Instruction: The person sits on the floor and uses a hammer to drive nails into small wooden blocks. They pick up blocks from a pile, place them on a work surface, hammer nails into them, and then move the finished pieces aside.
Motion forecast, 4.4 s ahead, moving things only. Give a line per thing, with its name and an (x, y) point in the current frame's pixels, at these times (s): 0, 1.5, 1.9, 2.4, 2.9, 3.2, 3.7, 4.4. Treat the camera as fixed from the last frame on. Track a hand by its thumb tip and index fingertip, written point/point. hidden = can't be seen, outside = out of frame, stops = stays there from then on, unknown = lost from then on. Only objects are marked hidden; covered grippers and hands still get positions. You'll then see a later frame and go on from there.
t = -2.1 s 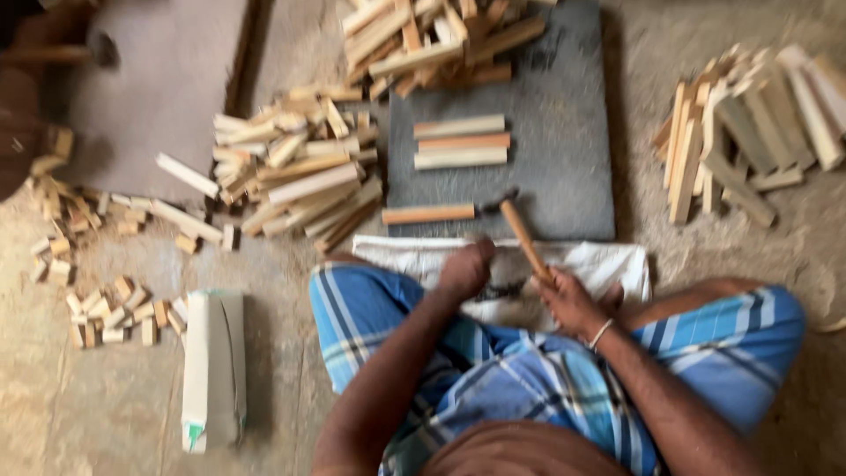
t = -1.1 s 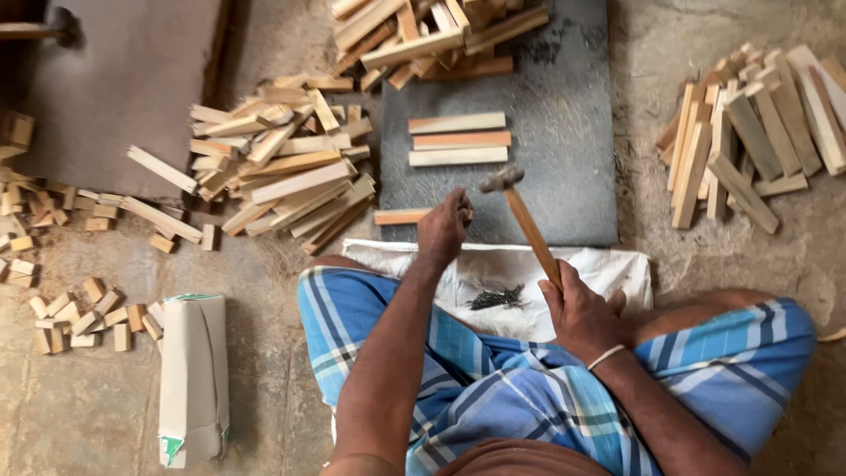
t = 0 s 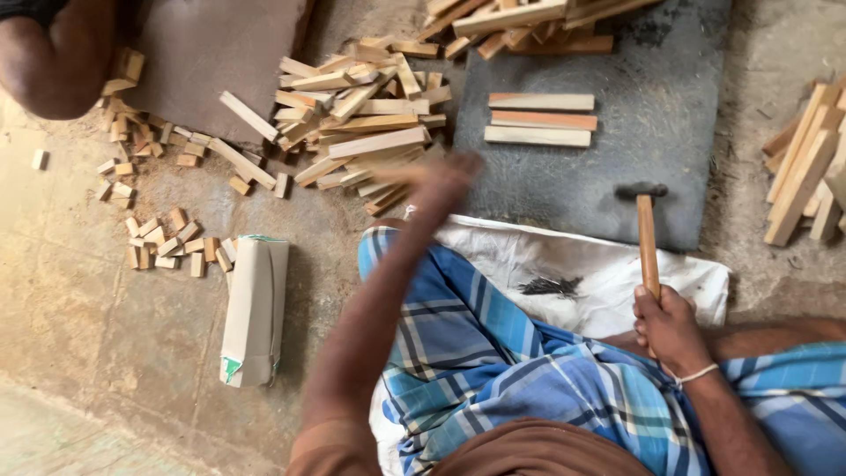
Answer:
hammer with wooden handle: (648, 241) (594, 243) (609, 238) (607, 239) (609, 229) (581, 224) (590, 222) (603, 239)
orange-brown wooden block: (416, 173) (278, 121) stops
pale wooden block: (537, 136) (537, 136) (537, 136) (537, 136) (490, 194) (487, 195) (491, 194) (507, 194)
left hand: (454, 181)/(466, 160) (561, 276)/(568, 274) (564, 283)/(568, 273) (512, 199)/(518, 194) (537, 197)/(537, 175) (538, 196)/(536, 175) (529, 195)/(530, 163) (510, 214)/(501, 205)
right hand: (634, 286)/(636, 300) (595, 286)/(598, 299) (600, 281)/(601, 292) (596, 283)/(599, 294) (606, 280)/(618, 285) (598, 277)/(616, 268) (606, 278)/(624, 268) (609, 284)/(607, 298)

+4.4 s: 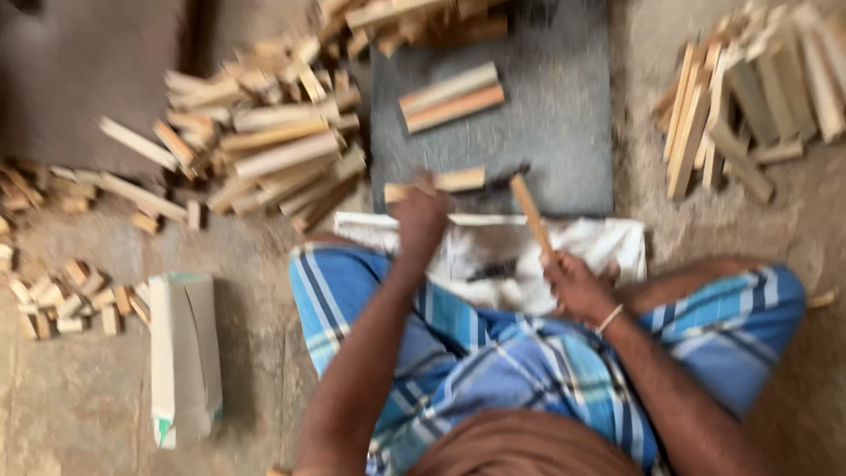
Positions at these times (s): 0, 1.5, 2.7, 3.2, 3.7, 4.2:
hammer with wooden handle: (531, 216) (521, 205) (591, 203) (581, 190) (584, 189) (579, 216)
pale wooden block: (435, 185) (420, 189) (269, 121) (180, 114) stops
orange-striped wooden block: (453, 110) (453, 110) (453, 110) (456, 106) (461, 162) (426, 182)
left hand: (442, 205)/(431, 197) (469, 185)/(466, 165) (361, 152)/(361, 133) (460, 141)/(451, 110) (452, 174)/(453, 170) (519, 262)/(526, 255)
right hand: (543, 257)/(544, 271) (538, 256)/(551, 244) (631, 239)/(624, 214) (617, 214)/(620, 210) (614, 212)/(620, 205) (586, 252)/(593, 260)

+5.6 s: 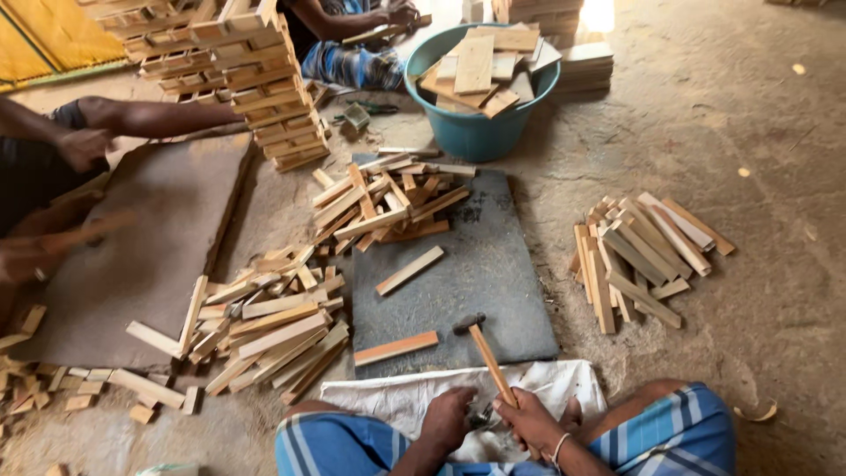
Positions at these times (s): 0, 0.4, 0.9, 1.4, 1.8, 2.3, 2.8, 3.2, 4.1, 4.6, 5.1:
hammer with wooden handle: (490, 361) (491, 362) (492, 368) (492, 368) (472, 366) (468, 364) (510, 355) (489, 365) stops
orange-striped wooden block: (395, 348) (395, 348) (395, 348) (393, 355) (392, 355) (393, 355) (411, 342) (395, 350) (395, 350) (395, 350) (390, 354)
left hand: (469, 412)/(475, 392) (467, 408)/(470, 392) (417, 354)/(414, 342) (430, 344)/(426, 329) (433, 345)/(427, 332) (426, 347)/(416, 323) (389, 341)/(365, 331) (482, 421)/(484, 410) (454, 393)/(462, 380) (427, 361)/(423, 354) (432, 350)/(423, 328)
right hand: (494, 402)/(498, 408) (499, 407)/(502, 413) (498, 412)/(499, 416) (500, 410)/(504, 416) (497, 409)/(509, 393) (499, 407)/(510, 392) (520, 395)/(523, 411) (508, 405)/(513, 419) (498, 396)/(502, 408) (502, 403)/(498, 404) (504, 402)/(513, 413)

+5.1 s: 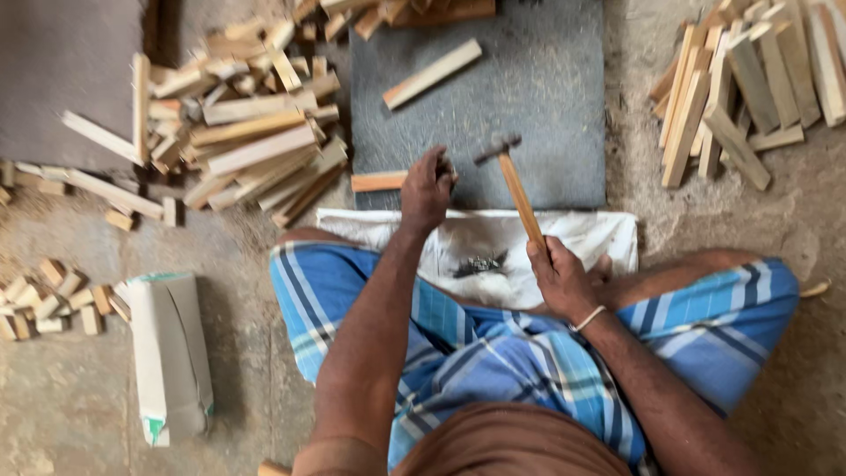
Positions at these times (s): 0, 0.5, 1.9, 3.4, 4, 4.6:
hammer with wooden handle: (520, 198) (514, 198) (548, 182) (516, 192) stops
orange-striped wooden block: (402, 180) (403, 179) (171, 78) stops
pale and orange wooden block: (432, 73) (432, 73) (434, 70) (410, 177) stops
left hand: (450, 176)/(443, 149) (456, 176)/(448, 151) (422, 113)/(407, 88) (491, 252)/(496, 250) (495, 259)/(500, 253) (496, 246)/(500, 235)
right hand: (527, 243)/(533, 254) (532, 248)/(545, 235) (545, 228)/(544, 239) (520, 238)/(519, 244) (523, 242)/(526, 248) (517, 233)/(520, 240)

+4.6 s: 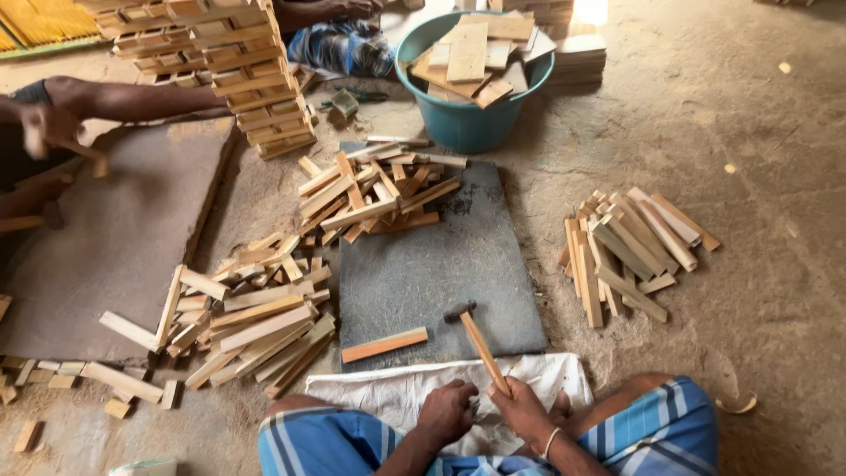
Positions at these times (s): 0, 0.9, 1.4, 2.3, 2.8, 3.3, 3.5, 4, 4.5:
hammer with wooden handle: (482, 350) (491, 350) (474, 357) hidden hidden (509, 326) (510, 328) (499, 339) (479, 351)
pale and orange wooden block: (385, 345) (383, 351) (383, 350) (379, 331) (387, 330) (398, 330) (398, 334) (390, 344) (390, 344)
left hand: (471, 404)/(474, 393) (421, 337)/(420, 323) (421, 338)/(418, 320) (413, 309)/(402, 291) (385, 322)/(371, 321) (402, 337)/(407, 323) (398, 336)/(404, 325) (474, 419)/(479, 411) (473, 420)/(478, 416)
right hand: (488, 389)/(492, 396) (495, 392)/(500, 400) (498, 404)/(509, 393) unknown

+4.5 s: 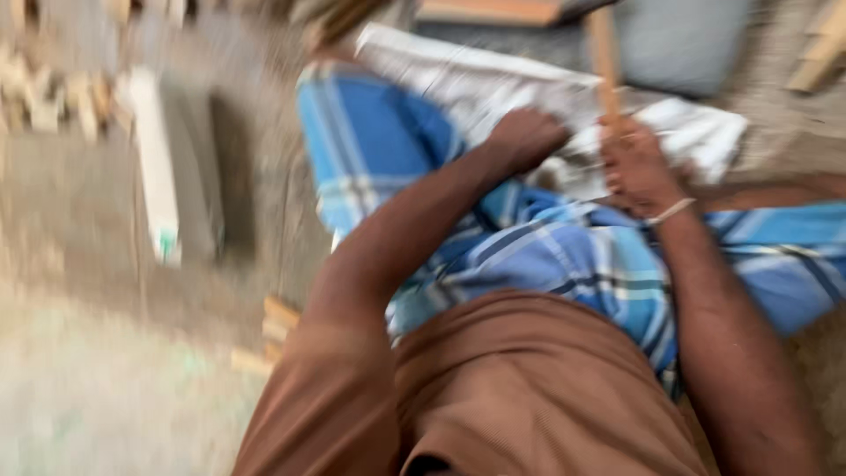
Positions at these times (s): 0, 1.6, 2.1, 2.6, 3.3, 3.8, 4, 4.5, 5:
hammer with wooden handle: (604, 63) hidden hidden hidden (642, 73) (643, 58) (631, 43) (733, 56) (676, 115)
pale and orange wooden block: (489, 9) hidden hidden hidden (490, 1) (490, 4) (489, 5) (494, 1) outside

